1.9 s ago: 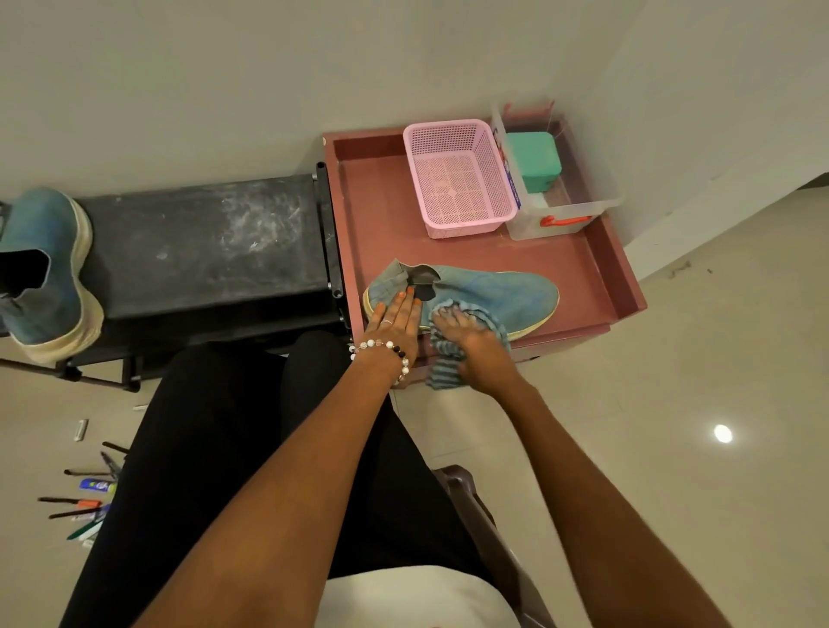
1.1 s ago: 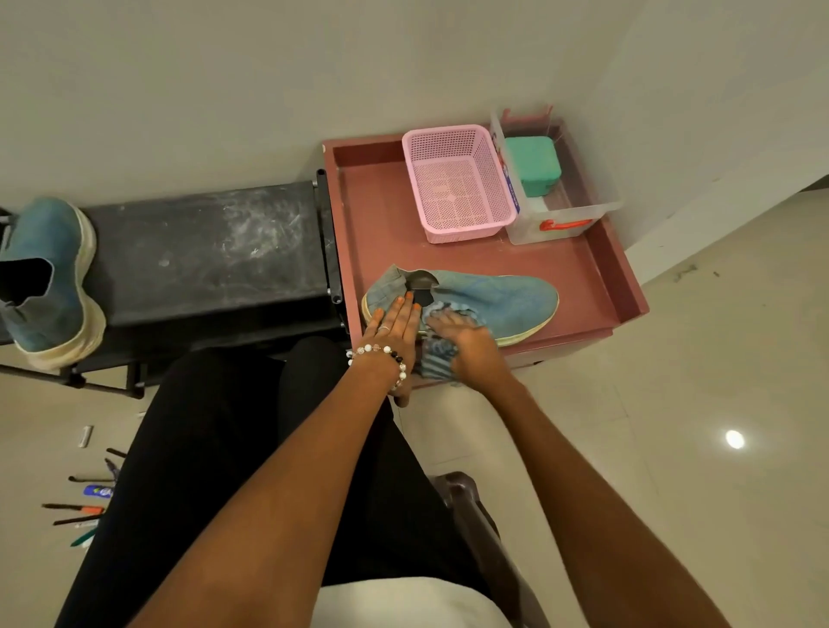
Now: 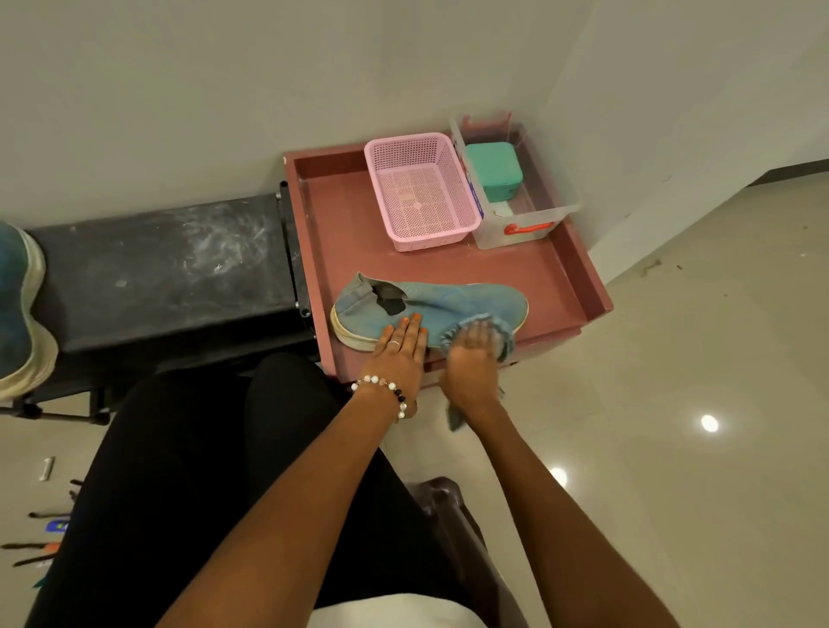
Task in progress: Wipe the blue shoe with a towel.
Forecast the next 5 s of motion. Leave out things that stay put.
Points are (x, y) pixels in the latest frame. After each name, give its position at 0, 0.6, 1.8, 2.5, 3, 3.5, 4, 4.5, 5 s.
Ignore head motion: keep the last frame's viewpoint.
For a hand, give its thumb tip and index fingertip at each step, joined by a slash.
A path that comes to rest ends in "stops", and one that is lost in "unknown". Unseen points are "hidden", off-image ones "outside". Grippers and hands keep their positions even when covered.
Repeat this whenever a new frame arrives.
blue checked towel: (477, 342) (464, 348) (500, 349) (482, 349) (563, 335) (471, 326) (457, 327) (500, 334) (527, 321)
left hand: (407, 389)/(420, 321) (399, 392)/(420, 323) (398, 394)/(420, 323) (402, 390)/(421, 322) (400, 352)/(412, 306) (394, 369)/(404, 313) (395, 370)/(404, 325) (390, 373)/(403, 315) (387, 377)/(404, 316)
right hand: (452, 358)/(473, 322) (437, 364)/(444, 328) (468, 357)/(474, 323) (453, 355)/(460, 328) (575, 335)/(572, 321) (440, 355)/(430, 320) (414, 340)/(410, 328) (459, 342)/(461, 330) (521, 354)/(504, 313)

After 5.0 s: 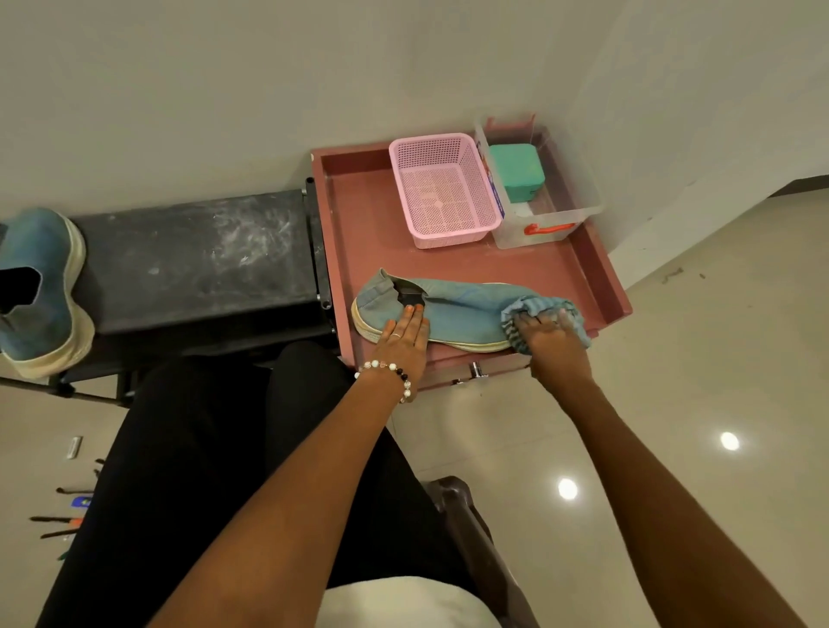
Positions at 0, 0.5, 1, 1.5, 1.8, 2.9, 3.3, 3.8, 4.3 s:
blue slip-on shoe: (451, 312) (450, 310) (450, 306) (449, 308) (448, 309) (452, 303) (442, 298) (417, 296) (411, 291)
blue checked towel: (544, 321) (517, 331) (473, 332) (516, 341) (486, 342) (556, 324) (512, 348) (499, 324) (460, 321)
left hand: (404, 370)/(422, 311) (401, 372)/(422, 312) (406, 369)/(419, 315) (404, 375)/(422, 312) (401, 372)/(422, 312) (429, 368)/(442, 346) (429, 358)/(442, 323) (404, 337)/(413, 303) (391, 359)/(398, 309)
right hand: (537, 353)/(522, 313) (515, 365)/(506, 319) (447, 362)/(435, 323) (480, 362)/(482, 324) (488, 387)/(466, 328) (532, 341)/(526, 296) (504, 375)/(499, 324) (507, 328)/(509, 293) (433, 348)/(427, 312)

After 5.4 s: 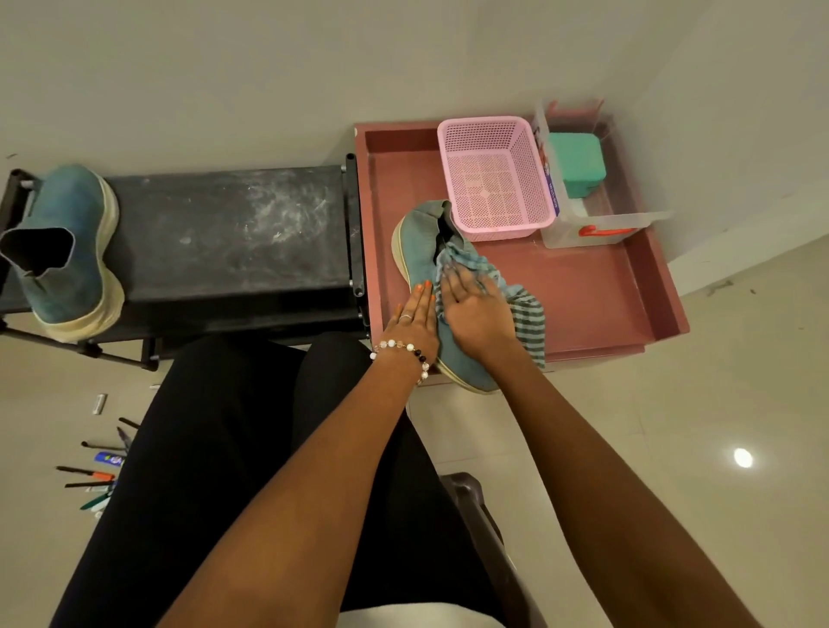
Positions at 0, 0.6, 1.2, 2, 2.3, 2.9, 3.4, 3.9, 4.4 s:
blue checked towel: (495, 300) (483, 287) (488, 302) (479, 285) (487, 315) (480, 296) (483, 304) (486, 310) (558, 325)
left hand: (424, 322)/(428, 288) (427, 333)/(426, 292) (426, 331)/(426, 290) (432, 334)/(428, 291) (447, 400)/(428, 293) (476, 380)/(433, 290) (476, 384)/(430, 290) (469, 373)/(431, 292) (449, 353)/(444, 289)
right hand: (450, 305)/(445, 268) (441, 295)/(439, 260) (449, 314)/(445, 282) (442, 296)/(438, 262) (451, 342)/(448, 297) (449, 313)/(444, 274) (451, 326)/(442, 286) (451, 334)/(445, 291) (579, 320)/(572, 305)

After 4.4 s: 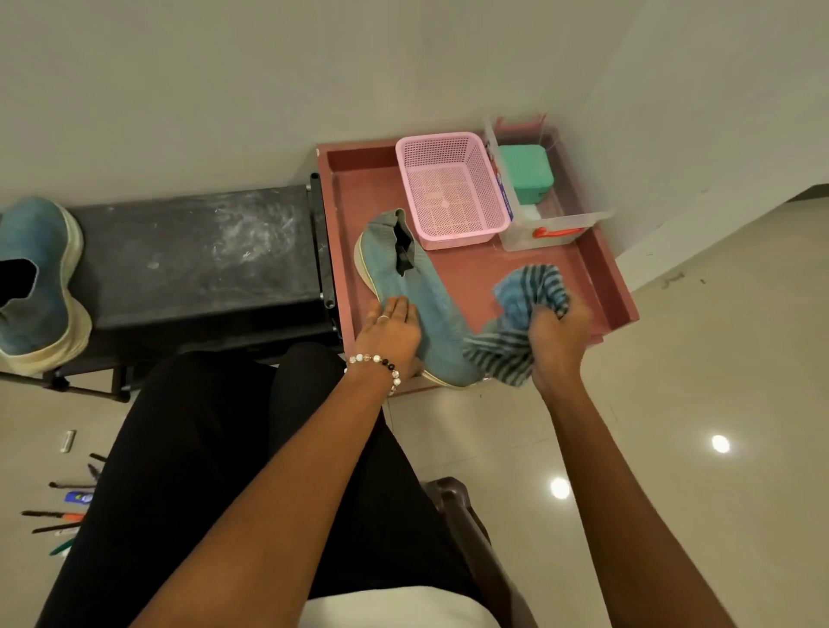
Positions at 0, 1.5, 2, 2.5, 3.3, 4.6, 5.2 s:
blue checked towel: (517, 320) (480, 347) (480, 346) (465, 352) (484, 391) (527, 317) (463, 300)
left hand: (420, 356)/(410, 295) (397, 419)/(403, 311) (389, 376)/(404, 312) (394, 372)/(408, 311) (392, 355)/(409, 311) (405, 344)/(420, 305) (402, 354)/(410, 315)
right hand: (535, 314)/(527, 300) (459, 380)/(442, 341) (447, 373)/(435, 330) (433, 365)/(428, 320) (468, 412)/(458, 366) (537, 302)/(536, 286) (468, 313)/(477, 277)

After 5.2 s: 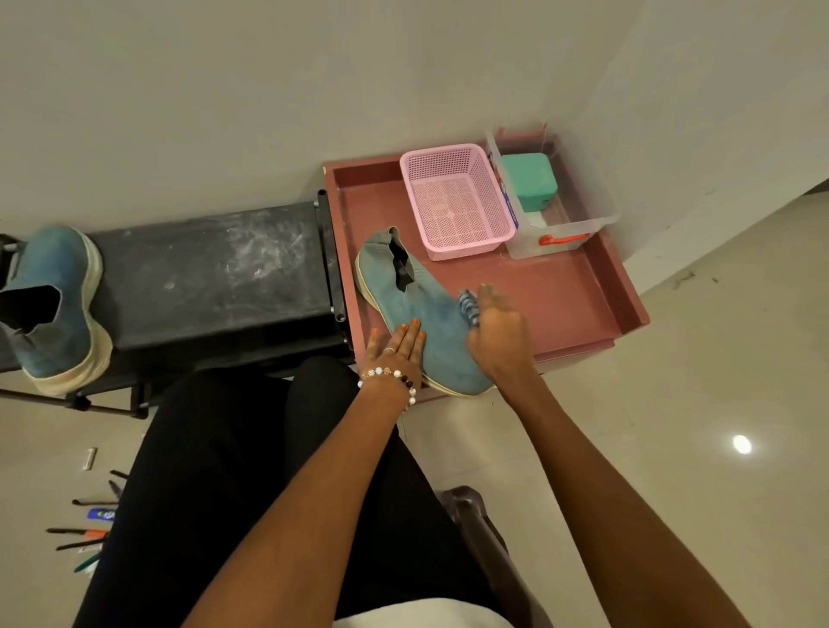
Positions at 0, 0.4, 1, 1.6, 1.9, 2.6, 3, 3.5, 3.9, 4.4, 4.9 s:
blue slip-on shoe: (425, 313) (417, 313) (408, 311) (410, 312) (409, 312) (411, 311) (410, 312) (424, 320) (450, 357) stops
blue checked towel: (471, 309) (470, 317) (457, 298) (446, 282) (477, 326) (481, 336) (452, 291) (494, 368) (515, 352) (499, 373) (500, 379)
left hand: (413, 364)/(420, 326) (410, 366)/(419, 325) (413, 368)/(419, 326) (415, 393)/(416, 327) (445, 402)/(418, 327) (446, 387)/(419, 326) (440, 386)/(417, 328) (411, 368)/(420, 327) (475, 328)/(455, 295) (486, 314)/(476, 318) (478, 336)/(458, 310)
right hand: (477, 322)/(485, 286) (457, 351)/(446, 315) (436, 330)/(428, 298) (424, 311)/(415, 278) (454, 360)/(444, 321) (460, 366)/(447, 323) (431, 318)/(412, 278) (506, 368)/(484, 356) (526, 350)/(519, 320) (538, 390)/(527, 355) (536, 375)/(555, 327)

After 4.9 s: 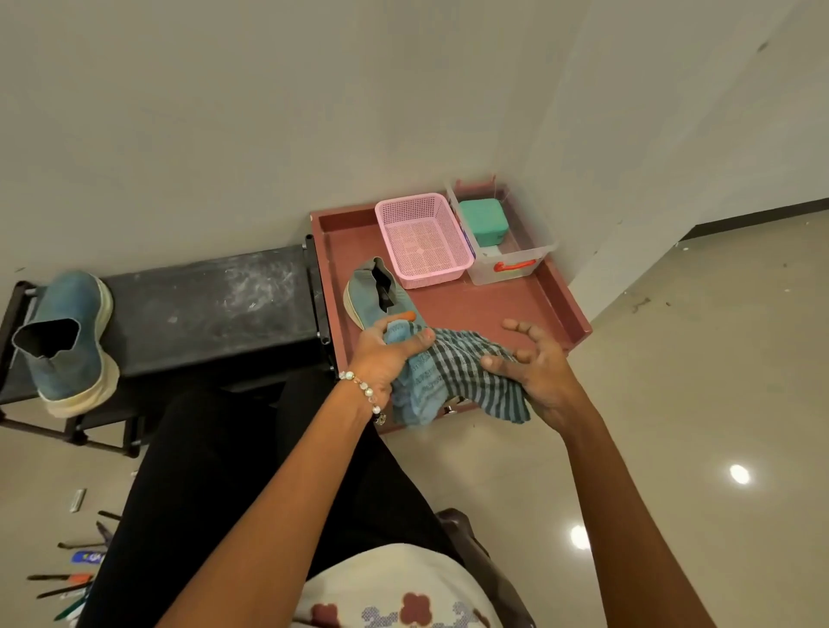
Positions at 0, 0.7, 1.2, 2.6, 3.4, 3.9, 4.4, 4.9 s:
blue slip-on shoe: (386, 308) (386, 308) (397, 316) (370, 299) (373, 303) (371, 302) (377, 308) (387, 312)
blue checked towel: (456, 372) (450, 369) (490, 336) (436, 357) (434, 335) (435, 342) (440, 361) (483, 380)
left hand: (435, 336)/(420, 319) (433, 357)/(419, 326) (388, 334)/(388, 316) (398, 368)/(376, 309) (383, 372)/(375, 315) (388, 376)/(374, 310) (387, 380)/(374, 311) (367, 361)/(374, 313)
right hand: (482, 364)/(499, 329) (475, 359)/(456, 364) (487, 328)/(493, 314) (390, 368)/(392, 341) (383, 325)/(385, 298) (386, 337)/(390, 312) (403, 363)/(395, 333) (488, 354)/(484, 329)

